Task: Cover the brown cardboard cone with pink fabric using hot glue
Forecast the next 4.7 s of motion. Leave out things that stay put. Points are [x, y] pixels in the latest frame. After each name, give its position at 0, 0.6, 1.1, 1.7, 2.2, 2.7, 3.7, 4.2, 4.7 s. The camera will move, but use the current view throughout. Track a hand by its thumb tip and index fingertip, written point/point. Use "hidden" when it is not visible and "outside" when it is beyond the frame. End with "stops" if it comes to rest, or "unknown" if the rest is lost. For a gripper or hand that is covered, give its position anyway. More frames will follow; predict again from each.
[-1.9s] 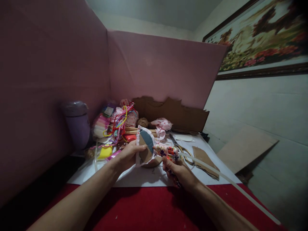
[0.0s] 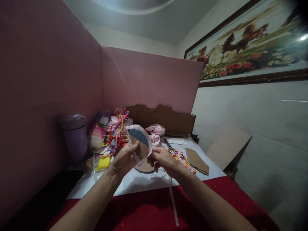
cardboard piece edged with pink fabric: [140, 142] [140, 146] [138, 148] [136, 147] [136, 147] [137, 146] [139, 147] [143, 147] [143, 149]
left hand: [141, 142]/[144, 140] [143, 144]/[142, 143] [144, 148]/[141, 146] [142, 146]/[140, 140] [141, 145]/[141, 140] [140, 145]/[143, 138] [144, 147]/[141, 139] [146, 146]/[147, 140] [147, 149]/[148, 142]
right hand: [147, 151]/[148, 159] [151, 147]/[147, 159] [149, 149]/[149, 165] [147, 152]/[149, 162] [150, 150]/[148, 161] [150, 150]/[148, 159] [151, 149]/[149, 160] [154, 145]/[153, 155] [153, 148]/[153, 160]

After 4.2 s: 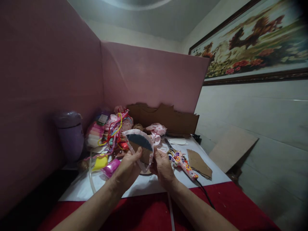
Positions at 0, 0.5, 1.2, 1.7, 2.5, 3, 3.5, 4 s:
cardboard piece edged with pink fabric: [141, 149] [141, 151] [143, 150] [144, 152] [142, 157] [145, 160] [144, 157] [143, 154]
left hand: [144, 148]/[146, 141] [145, 151]/[147, 144] [147, 150]/[149, 144] [149, 153]/[152, 148] [145, 148]/[147, 146] [148, 152]/[151, 151] [146, 150]/[149, 150] [145, 149]/[148, 147]
right hand: [153, 147]/[152, 157] [152, 150]/[152, 163] [157, 145]/[154, 156] [155, 145]/[156, 158] [152, 149]/[152, 162] [151, 149]/[153, 157] [156, 145]/[152, 150] [149, 151]/[149, 154]

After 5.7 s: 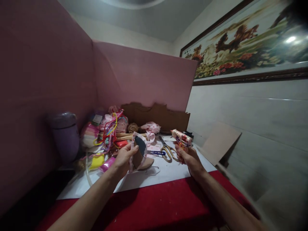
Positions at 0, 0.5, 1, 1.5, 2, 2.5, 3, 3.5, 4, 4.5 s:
cardboard piece edged with pink fabric: [138, 152] [142, 158] [144, 164] stops
floral hot glue gun: [183, 141] [162, 145] [162, 150] stops
left hand: [142, 147]/[141, 145] [147, 153]/[149, 152] [150, 157]/[152, 159] [149, 159]/[152, 160] [149, 160]/[152, 159] [149, 160]/[152, 159] [149, 160]/[151, 159] [148, 158]/[149, 159] [149, 160]/[150, 160] [149, 160]/[150, 160]
right hand: [175, 147]/[175, 148] [159, 150]/[153, 156] [158, 154]/[165, 166] [158, 155]/[164, 167] [157, 156]/[164, 167] [157, 156]/[166, 167] [157, 156]/[165, 166] [157, 155]/[166, 167] [157, 155]/[164, 165] [157, 155]/[167, 166]

